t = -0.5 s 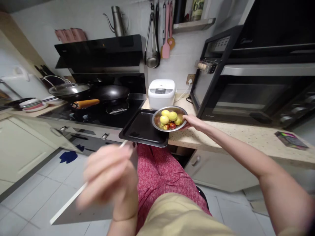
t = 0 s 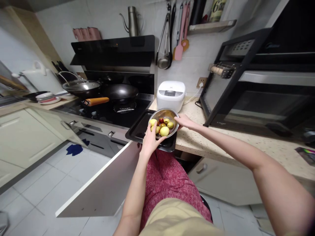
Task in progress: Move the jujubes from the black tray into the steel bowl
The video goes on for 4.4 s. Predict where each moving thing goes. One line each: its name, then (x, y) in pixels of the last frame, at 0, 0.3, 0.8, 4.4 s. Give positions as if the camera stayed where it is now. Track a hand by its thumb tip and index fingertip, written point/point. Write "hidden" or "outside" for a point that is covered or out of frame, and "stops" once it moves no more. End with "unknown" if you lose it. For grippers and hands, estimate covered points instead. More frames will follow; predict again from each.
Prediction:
steel bowl: (164, 123) (163, 122) (162, 121) (194, 139)
yellow-green passion fruit: (164, 131) (164, 130) (161, 130) (163, 138)
left hand: (165, 137)/(156, 122) (165, 136)/(154, 122) (164, 135)/(156, 123) (257, 227)/(258, 212)
right hand: (173, 119)/(170, 120) (173, 116)/(170, 119) (170, 113)/(169, 116) (209, 132)/(208, 135)

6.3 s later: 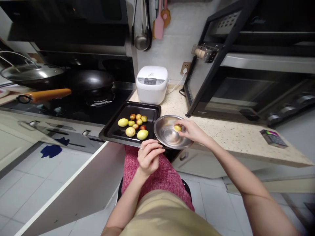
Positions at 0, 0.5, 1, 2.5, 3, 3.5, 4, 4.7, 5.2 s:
dark red jujube: (143, 128) (143, 128) (143, 128) (151, 116) (167, 128) (167, 129) hidden hidden (167, 126)
left hand: (157, 149)/(165, 151) (159, 148)/(168, 151) (158, 147)/(166, 149) (152, 121)/(155, 117) (168, 132)/(169, 130) (167, 133)/(167, 131) (167, 134)/(169, 131) (168, 130)/(169, 131) (152, 124)/(156, 122)
right hand: (179, 132)/(174, 127) (176, 134)/(171, 130) (174, 130)/(170, 127) (190, 155)/(185, 152) (194, 152)/(189, 147) (192, 139)/(186, 134) (184, 139)/(178, 137) (184, 140)/(178, 137) (182, 142)/(178, 141)

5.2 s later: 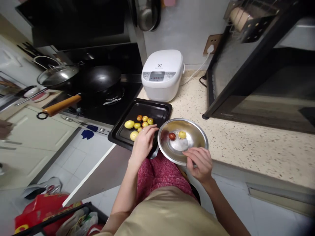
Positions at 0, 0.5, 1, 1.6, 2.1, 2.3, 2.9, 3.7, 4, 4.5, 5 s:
red and yellow jujube: (140, 130) (141, 129) (142, 130) (167, 142) (173, 146) (173, 146) (185, 142) stops
green jujube: (137, 126) (137, 126) (137, 126) (137, 126) (137, 126) (137, 126) (137, 126) (137, 126) (138, 127) (141, 128) (146, 128)
left hand: (154, 133)/(160, 130) (141, 132)/(144, 130) (141, 134)/(144, 128) (166, 146)/(170, 138) (172, 150)/(176, 141) (172, 150)/(176, 142) (177, 166)/(180, 162) (169, 153)/(172, 147) (139, 128)/(141, 124) (141, 132)/(141, 126) (150, 131)/(148, 124)
right hand: (188, 155)/(183, 155) (187, 156)/(181, 157) (186, 156)/(179, 155) (172, 149)/(171, 139) (174, 148)/(172, 141) (173, 149)/(172, 142) (187, 144)/(182, 140) (184, 150)/(182, 150) (184, 152)/(182, 153) (183, 151)/(181, 152) (183, 150)/(180, 151)

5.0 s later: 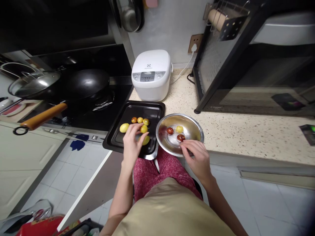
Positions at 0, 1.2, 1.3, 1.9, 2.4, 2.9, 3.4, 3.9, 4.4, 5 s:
green jujube: (144, 129) (175, 142) stops
yellow-brown jujube: (140, 127) (140, 127) (140, 127) (142, 128) (147, 130) (152, 128) (170, 136) stops
left hand: (148, 132)/(145, 125) (171, 138)/(171, 133) (163, 130)/(163, 128) (141, 130)/(142, 128) (146, 134)/(148, 127) (152, 132)/(155, 126) (166, 139)/(171, 134) (169, 138)/(171, 133) (144, 128)/(150, 119) (145, 129)/(151, 125)

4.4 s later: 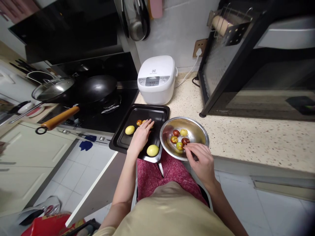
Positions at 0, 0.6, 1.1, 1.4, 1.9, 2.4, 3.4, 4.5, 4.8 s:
green-brown jujube: (150, 126) (150, 127) (176, 141) (180, 145) (191, 135) stops
yellow-orange jujube: (144, 122) (144, 122) (144, 122) (144, 122) (144, 122) (144, 122) hidden (181, 138) (181, 139)
left hand: (149, 131)/(155, 122) (149, 132)/(155, 128) (175, 148)/(178, 138) (177, 152)/(183, 142) (183, 163)/(181, 146) (184, 164)/(184, 149) (147, 127)/(152, 124) (180, 139)/(186, 136) (179, 142)/(183, 137)
right hand: (186, 148)/(184, 150) (187, 149)/(184, 150) (177, 149)/(177, 139) (180, 149)/(178, 141) (193, 139)/(187, 134) (195, 140)/(187, 136) (191, 146)/(186, 144) stops

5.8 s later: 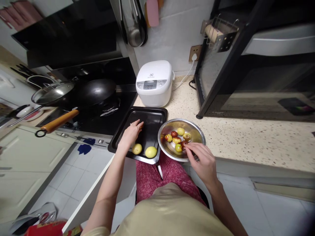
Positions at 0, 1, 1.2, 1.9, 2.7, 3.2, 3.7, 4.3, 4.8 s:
red-brown jujube: (140, 126) (170, 144) stops
pale yellow passion fruit: (137, 149) (137, 149) (137, 149) (137, 149) (139, 148) (168, 134) (177, 133) (175, 133) (174, 133)
left hand: (140, 129)/(144, 124) (174, 148)/(175, 145) (173, 147)/(175, 147) (172, 155)/(173, 143) (140, 151)/(143, 144) (169, 139)/(174, 132) (177, 138)/(183, 129) (176, 141)/(181, 128) (151, 153)/(152, 140)
right hand: (187, 149)/(183, 147) (187, 150)/(183, 149) (187, 150)/(184, 149) (181, 153)/(179, 152) (184, 152)/(179, 151) (186, 152)/(181, 153) (188, 152)/(182, 153) (187, 152)/(182, 153) (181, 151)/(177, 151)

